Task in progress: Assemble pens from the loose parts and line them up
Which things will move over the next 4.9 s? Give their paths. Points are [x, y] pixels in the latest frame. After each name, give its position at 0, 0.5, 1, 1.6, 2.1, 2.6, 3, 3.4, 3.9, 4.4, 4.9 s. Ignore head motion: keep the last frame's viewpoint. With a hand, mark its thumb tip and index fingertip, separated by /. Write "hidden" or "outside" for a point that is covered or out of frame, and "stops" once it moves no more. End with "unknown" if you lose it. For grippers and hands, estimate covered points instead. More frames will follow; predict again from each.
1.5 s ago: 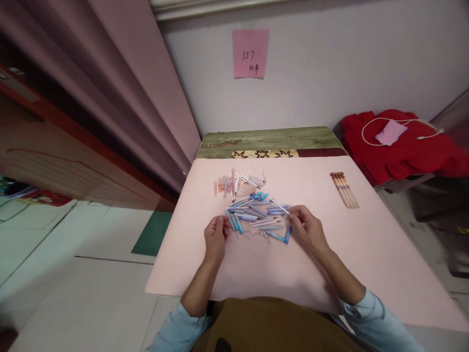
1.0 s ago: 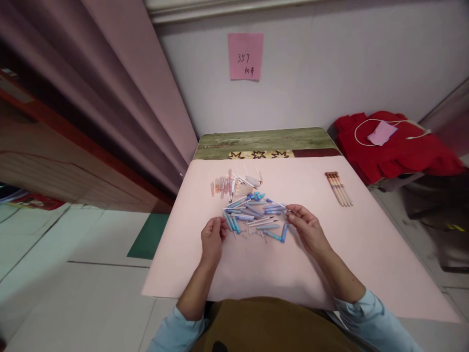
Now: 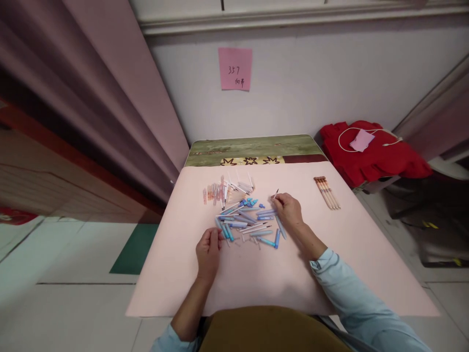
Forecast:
white pen refill: [276, 195] [278, 191] [290, 192] [272, 203] [273, 203] [272, 203] [273, 203] [272, 202] [275, 204] stops
pale blue pen barrel: hidden hidden hidden hidden hidden [250, 215] [250, 215] [250, 215] [251, 216] [253, 218] [241, 231]
left hand: [217, 230]/[221, 232] [218, 232]/[223, 233] [217, 232]/[222, 233] [215, 232]/[218, 230] [217, 232]/[219, 230] [217, 232]/[219, 230] [219, 232]/[220, 230] [219, 232]/[220, 229] [265, 224]/[260, 218] [254, 220]/[254, 220] [242, 230]/[246, 225]
right hand: [275, 199]/[273, 203] [275, 199]/[275, 203] [289, 206]/[287, 203] [284, 209]/[281, 207] [286, 209]/[282, 207] [277, 213]/[279, 212] [278, 213]/[278, 213] [278, 213]/[278, 214] [280, 217]/[279, 218] [283, 213]/[281, 215] [285, 211]/[285, 211]

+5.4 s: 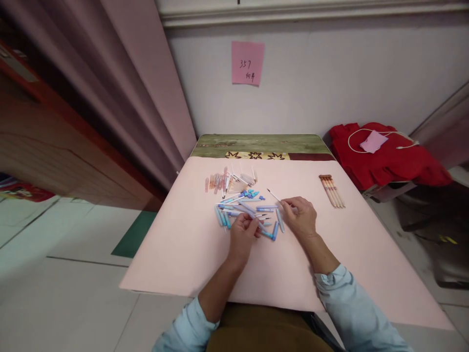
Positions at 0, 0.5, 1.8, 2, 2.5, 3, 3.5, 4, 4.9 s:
white pen refill: [275, 197] [276, 197] [270, 209] [269, 209] [268, 212] [267, 215] hidden hidden hidden
pale blue pen barrel: [248, 211] [251, 213] [237, 216] [242, 215] [248, 216] [252, 219] [256, 217] [277, 201] [283, 202]
left hand: [259, 217]/[255, 219] [262, 215]/[257, 215] [242, 218]/[241, 214] [244, 218]/[244, 214] [247, 220]/[248, 216] [254, 223]/[255, 219] [258, 220]/[254, 224] [241, 212]/[238, 207] [214, 213]/[212, 209]
right hand: [284, 203]/[282, 205] [267, 218]/[264, 215] [284, 206]/[282, 206] [284, 206]/[282, 206] [281, 208]/[278, 210] [277, 212]/[275, 213] [268, 220]/[266, 212] [283, 206]/[281, 204] [308, 197]/[304, 195]

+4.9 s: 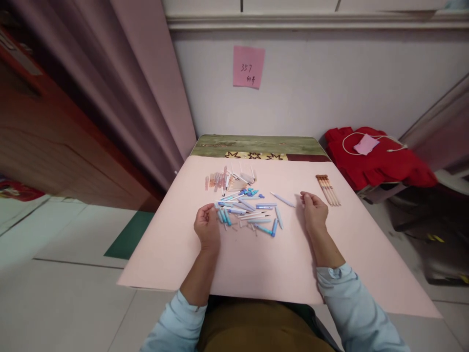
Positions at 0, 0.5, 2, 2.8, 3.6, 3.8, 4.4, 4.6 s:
white pen refill: hidden hidden [231, 195] [226, 194] [238, 194] [241, 196] [241, 197] [244, 201]
pale blue pen barrel: hidden hidden [250, 206] [259, 202] [264, 202] [265, 203] [265, 204] [261, 209]
left hand: [215, 209]/[213, 206] [215, 209]/[214, 206] [228, 201]/[228, 197] [214, 199]/[220, 196] [228, 192]/[231, 194] [230, 193]/[232, 195] [231, 194]/[233, 196] [237, 196]/[238, 199]
right hand: [306, 195]/[302, 193] [305, 196]/[301, 195] [253, 212]/[254, 216] [260, 209]/[259, 211] [271, 204]/[268, 203] [270, 205]/[267, 203] [269, 206]/[267, 205] [264, 211]/[261, 208]

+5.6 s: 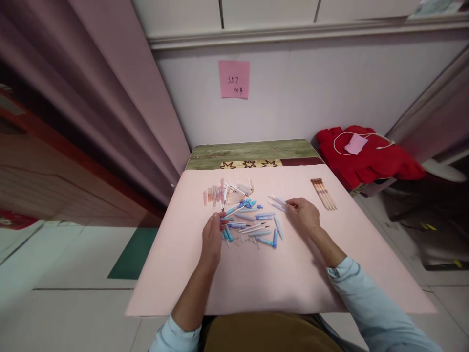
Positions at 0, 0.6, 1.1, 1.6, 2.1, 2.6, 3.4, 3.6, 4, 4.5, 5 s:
white pen refill: hidden hidden hidden [234, 207] [232, 215] [244, 214] [242, 221] hidden hidden hidden hidden
pale blue pen barrel: hidden [266, 215] [266, 215] [267, 212] [264, 210] [268, 208] [252, 224] [254, 226] [278, 212] stops
left hand: [216, 213]/[225, 214] [218, 217]/[220, 218] [231, 213]/[234, 214] [228, 213]/[230, 214] [228, 220]/[228, 222] [234, 221]/[238, 222] [240, 222]/[244, 219] [245, 224]/[247, 212] [234, 218]/[231, 208] [223, 218]/[225, 216] [224, 210]/[228, 210]
right hand: [290, 205]/[287, 205] [289, 205]/[287, 204] [276, 220]/[273, 220] [278, 212]/[273, 211] [269, 212]/[267, 212] [267, 209]/[272, 205] [251, 228]/[253, 227] [251, 227]/[250, 226] [280, 216]/[282, 213] [281, 213]/[282, 212] [287, 219]/[286, 220]

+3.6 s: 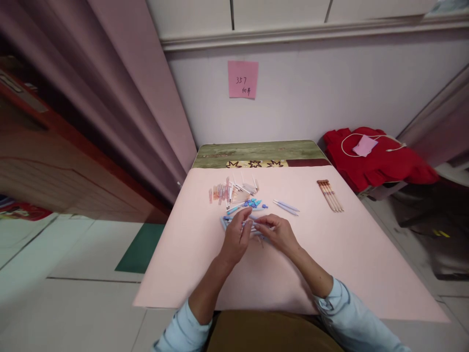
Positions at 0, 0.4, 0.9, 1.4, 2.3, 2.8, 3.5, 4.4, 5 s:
pale blue pen barrel: [259, 224] [283, 211] stops
pale blue pen barrel: [283, 227] [283, 227] [283, 227] [283, 227] [270, 222] [271, 218] [272, 225] [281, 214] [283, 216]
left hand: [251, 222]/[253, 211] [239, 216]/[236, 206] [228, 215]/[230, 214] [229, 208]/[233, 209] [238, 222]/[241, 223] [237, 222]/[241, 223] [243, 224]/[247, 225] [246, 226]/[245, 212] [229, 216]/[231, 218]
right hand: [256, 225]/[255, 224] [285, 216]/[287, 212] [286, 213]/[287, 212] [292, 219]/[291, 220] [280, 220]/[280, 222] [274, 218]/[273, 218] [271, 227]/[269, 224] [288, 218]/[287, 217] [269, 210]/[267, 212]

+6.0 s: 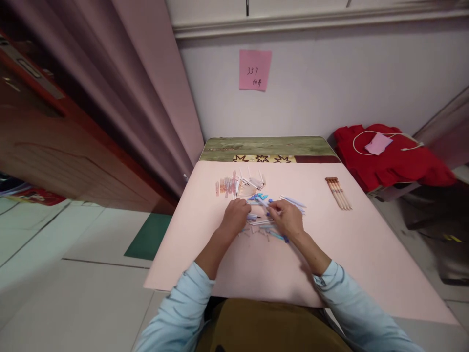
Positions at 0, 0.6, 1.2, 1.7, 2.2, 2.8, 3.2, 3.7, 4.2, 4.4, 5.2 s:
pale blue pen barrel: [267, 207] [276, 210] [273, 215] [271, 217] [270, 219] [288, 213] [288, 213] [289, 214] [289, 214] [289, 214] hidden
blue pen barrel: [286, 233] [286, 233] [286, 233] [286, 233] [286, 233] [286, 233] [286, 233] [286, 233] [286, 233] [286, 232] [275, 217]
left hand: [245, 213]/[250, 216] [246, 213]/[251, 216] [254, 193]/[251, 195] [249, 194]/[246, 197] [261, 203]/[257, 205] [260, 206]/[256, 202] [252, 212]/[252, 214] [250, 212]/[254, 215] [250, 213]/[256, 220] [250, 210]/[256, 215] [247, 203]/[243, 205]
right hand: [270, 208]/[270, 209] [285, 216]/[283, 216] [279, 221]/[278, 222] [278, 225]/[278, 227] [274, 224]/[272, 221] [296, 217]/[296, 216] [296, 217]/[295, 216] [293, 221]/[290, 221] [296, 228]/[293, 232] [290, 228]/[288, 230] [278, 224]/[277, 223]

